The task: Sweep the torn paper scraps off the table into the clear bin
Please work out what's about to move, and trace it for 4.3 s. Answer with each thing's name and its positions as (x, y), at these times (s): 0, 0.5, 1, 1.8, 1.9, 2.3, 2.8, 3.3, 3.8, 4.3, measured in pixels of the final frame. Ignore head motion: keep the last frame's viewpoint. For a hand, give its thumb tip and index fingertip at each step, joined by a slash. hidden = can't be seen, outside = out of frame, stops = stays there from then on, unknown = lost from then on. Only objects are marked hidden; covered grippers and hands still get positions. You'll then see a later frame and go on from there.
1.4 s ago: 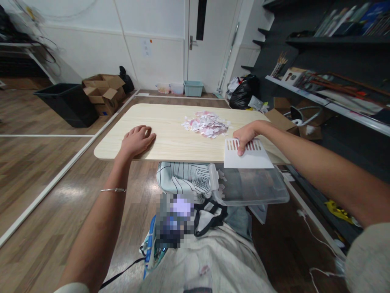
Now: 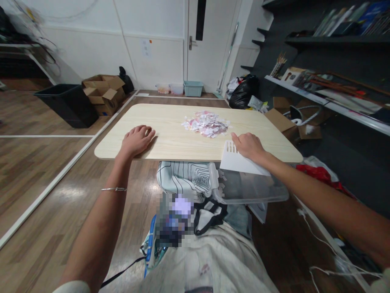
white slotted plastic panel: (244, 157) (242, 155) (240, 152) (239, 150) (239, 150) (240, 150) (242, 148) (247, 143) (253, 145) (253, 147)
right hand: (226, 134)/(234, 145) (226, 134)/(233, 140) (230, 132)/(234, 136) (232, 130)/(233, 137) (232, 130)/(233, 137) (232, 129)/(233, 137) (222, 131)/(230, 138) (227, 124)/(237, 135) (235, 128)/(246, 138) (244, 125)/(254, 136)

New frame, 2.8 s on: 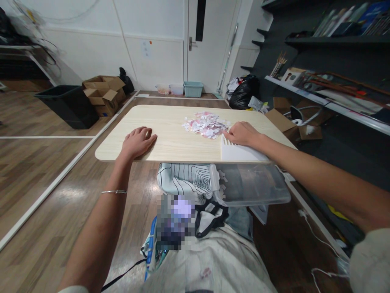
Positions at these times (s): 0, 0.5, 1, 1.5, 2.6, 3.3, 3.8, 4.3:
white slotted plastic panel: (243, 149) (248, 144) (255, 146) (254, 148) (254, 148) (249, 153) (243, 154) (251, 151)
right hand: (223, 132)/(231, 139) (228, 125)/(238, 136) (236, 129)/(248, 139) (246, 126)/(255, 138) (271, 136)/(271, 146) (246, 166)/(252, 148) (247, 159)/(249, 144) (258, 145)/(267, 139)

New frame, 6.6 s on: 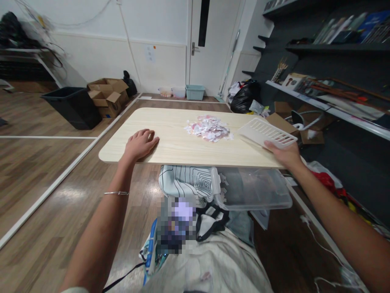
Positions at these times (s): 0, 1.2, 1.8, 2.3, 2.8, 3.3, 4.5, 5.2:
white slotted plastic panel: (266, 134) (262, 134) (262, 135) (261, 134) (261, 135) (255, 141) (254, 144) (254, 144)
right hand: (261, 142)/(270, 140) (258, 141)/(267, 136) (258, 141)/(268, 135) (257, 141)/(266, 136) (257, 143)/(266, 137) (254, 148)/(260, 139) (255, 151)/(256, 140) (254, 151)/(256, 138)

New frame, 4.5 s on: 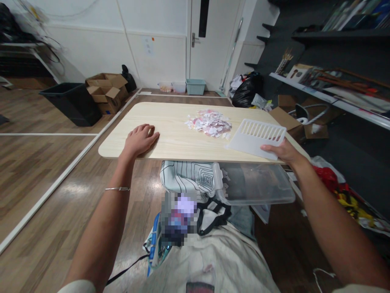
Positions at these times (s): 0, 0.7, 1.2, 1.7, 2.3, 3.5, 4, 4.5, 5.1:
white slotted plastic panel: (257, 139) (258, 139) (258, 140) (260, 141) (247, 133) (238, 155) (248, 166) (266, 160) (264, 147)
right hand: (258, 146)/(259, 135) (258, 146)/(259, 133) (259, 143)/(261, 134) (261, 145)/(262, 136) (247, 139)/(247, 130) (246, 164)/(234, 153) (258, 174)/(242, 163) (257, 163)/(263, 167) (262, 149)/(267, 148)

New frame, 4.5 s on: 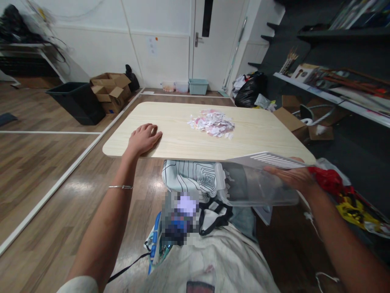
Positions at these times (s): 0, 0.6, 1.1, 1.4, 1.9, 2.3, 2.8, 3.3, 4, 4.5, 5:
white slotted plastic panel: (268, 161) (266, 148) (269, 146) (271, 144) (270, 144) (269, 144) (266, 145) (257, 140) (267, 146) (274, 147) (272, 149)
right hand: (259, 164)/(265, 168) (264, 150)/(269, 149) (264, 148)/(271, 150) (268, 149)/(273, 148) (267, 149)/(271, 147) (268, 148)/(270, 148) (266, 148)/(267, 147) (258, 145)/(261, 142) (265, 149)/(265, 151) (269, 148)/(276, 143) (269, 150)/(272, 147)

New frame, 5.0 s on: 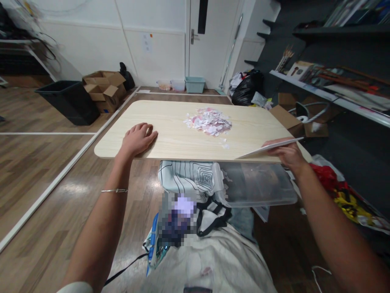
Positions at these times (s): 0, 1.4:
left hand: (155, 132)/(154, 129) (145, 134)/(149, 135)

